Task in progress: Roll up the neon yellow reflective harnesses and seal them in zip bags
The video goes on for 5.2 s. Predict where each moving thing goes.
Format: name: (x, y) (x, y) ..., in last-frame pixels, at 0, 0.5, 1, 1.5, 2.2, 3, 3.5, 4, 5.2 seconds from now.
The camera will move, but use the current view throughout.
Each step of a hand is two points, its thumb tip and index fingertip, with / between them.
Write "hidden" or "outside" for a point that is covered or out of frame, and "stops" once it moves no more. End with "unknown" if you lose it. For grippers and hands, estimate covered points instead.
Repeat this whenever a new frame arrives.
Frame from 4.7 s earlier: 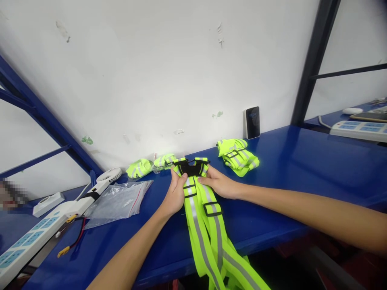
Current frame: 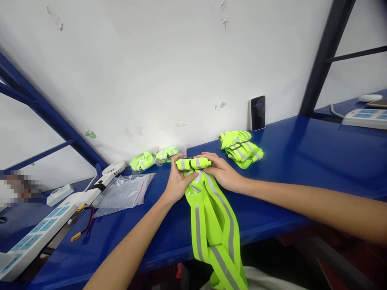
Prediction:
neon yellow reflective harness: (208, 209) (203, 209) (202, 206) (203, 203) (200, 200) (198, 189) (198, 185) (200, 184) (207, 187)
left hand: (199, 174)/(185, 157) (196, 173)/(181, 150) (196, 174)/(176, 150) (192, 171)/(191, 160) (200, 175)/(197, 163) (186, 163)/(179, 153) (183, 161)/(181, 153) (190, 165)/(180, 152) (195, 174)/(193, 154)
right hand: (206, 171)/(195, 160) (205, 166)/(195, 159) (202, 171)/(195, 160) (204, 166)/(200, 154) (207, 172)/(200, 160) (204, 160)/(202, 154) (201, 162)/(200, 158) (198, 171)/(195, 162) (209, 153)/(201, 155)

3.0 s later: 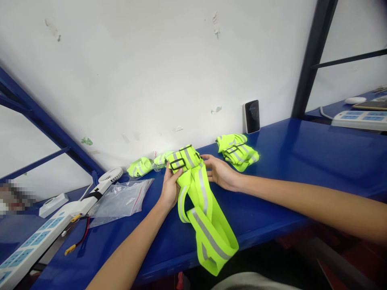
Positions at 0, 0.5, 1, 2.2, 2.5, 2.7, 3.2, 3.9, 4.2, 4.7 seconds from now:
neon yellow reflective harness: (197, 193) (196, 190) (199, 188) (206, 191) (203, 197) (200, 195) (199, 185) (196, 179) (193, 179) (192, 175)
left hand: (184, 168)/(177, 157) (181, 166)/(179, 158) (188, 170)/(179, 156) (194, 179)/(191, 159) (197, 180)/(197, 170) (196, 180)/(195, 171) (200, 179)/(195, 168) (195, 180)/(190, 168) (192, 180)/(186, 167) (186, 168)/(174, 154)
right hand: (202, 164)/(199, 158) (199, 166)/(198, 163) (196, 176)/(193, 166) (206, 157)/(199, 159) (204, 169)/(195, 164) (201, 166)/(194, 164) (203, 169)/(196, 154) (203, 177)/(195, 154) (199, 179)/(193, 167) (205, 174)/(191, 162)

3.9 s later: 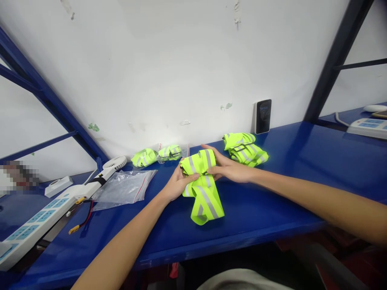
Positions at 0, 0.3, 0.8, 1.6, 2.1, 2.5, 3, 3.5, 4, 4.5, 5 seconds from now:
neon yellow reflective harness: (201, 173) (198, 173) (197, 169) (201, 167) (201, 164) (198, 165) (201, 169) (202, 167) (200, 179) (201, 182) (199, 184)
left hand: (200, 174)/(195, 162) (197, 174)/(192, 161) (192, 161)/(180, 146) (201, 170)/(196, 155) (204, 180)/(204, 155) (198, 172)/(197, 160) (197, 168)/(196, 165) (198, 170)/(199, 162) (144, 196)/(150, 166) (131, 200)/(140, 169) (130, 203)/(138, 177)
right hand: (209, 171)/(201, 148) (204, 174)/(198, 161) (211, 169)/(198, 156) (207, 176)/(199, 162) (208, 175)/(201, 162) (207, 181)/(197, 160) (206, 183)/(199, 149) (205, 179)/(200, 149) (204, 183)/(200, 170) (203, 186)/(200, 172) (204, 187)/(199, 174)

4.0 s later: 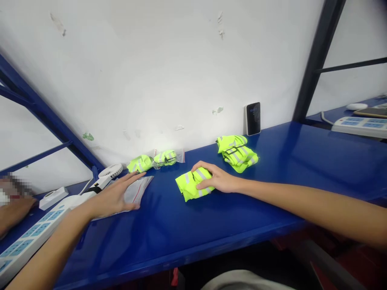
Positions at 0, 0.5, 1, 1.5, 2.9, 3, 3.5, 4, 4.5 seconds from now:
neon yellow reflective harness: (194, 184) (196, 187) (194, 188) (195, 181) (209, 157) (209, 158) (208, 160) (206, 160) (204, 168)
clear zip bag with red seal: (123, 196) (123, 195) (122, 196) (132, 180) (177, 183) (177, 183) (176, 181) (174, 179) (168, 178)
left hand: (141, 203)/(146, 173) (128, 208)/(137, 177) (128, 211)/(135, 185) (159, 187)/(160, 158) (203, 197)/(200, 173) (203, 197)/(200, 175) (203, 187)/(195, 165) (201, 181)/(191, 167) (200, 184)/(194, 159)
right hand: (199, 188)/(194, 174) (197, 190)/(194, 177) (199, 191)/(193, 178) (200, 185)/(195, 171) (208, 158)/(210, 149) (208, 158)/(209, 148) (208, 157)/(210, 150) (206, 161)/(207, 151) (204, 168)/(203, 158)

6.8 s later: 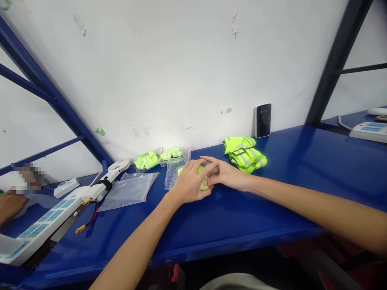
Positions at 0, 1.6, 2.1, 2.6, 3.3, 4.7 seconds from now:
neon yellow reflective harness: (196, 177) (203, 185) (210, 200) (212, 195) (217, 203) (215, 203)
clear zip bag with red seal: (186, 174) (203, 179) (211, 197) (213, 193) (217, 201) (215, 201)
right hand: (207, 185)/(199, 159) (208, 169)/(206, 161) (209, 161)/(206, 169) (212, 169)/(212, 170) (210, 174)/(209, 176) (204, 172)/(203, 175)

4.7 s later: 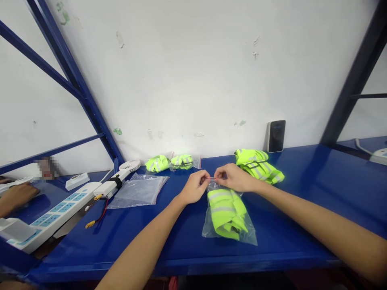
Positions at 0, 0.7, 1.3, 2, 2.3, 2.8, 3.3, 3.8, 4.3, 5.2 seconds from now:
neon yellow reflective harness: (227, 213) (227, 216) (226, 218) (217, 206) (214, 206) (213, 206) (214, 216) (215, 218) (216, 218) (220, 200)
clear zip bag with red seal: (227, 211) (228, 213) (227, 216) (216, 203) (215, 203) (215, 204) (215, 216) (217, 218) (217, 219) (220, 196)
left hand: (210, 179)/(210, 183) (212, 183)/(213, 187) (212, 182)/(212, 185) (203, 175)/(202, 178) (197, 176)/(193, 184) (202, 179)/(203, 183) (210, 186)/(209, 190) (214, 185)/(213, 188) (212, 184)/(212, 186) (203, 174)/(199, 178)
right hand: (217, 180)/(216, 183) (216, 184)/(217, 186) (216, 184)/(217, 187) (220, 178)/(221, 182) (226, 178)/(224, 182) (220, 177)/(220, 179) (217, 184)/(216, 184) (215, 184)/(215, 186) (216, 182)/(217, 186) (228, 168)/(226, 169)

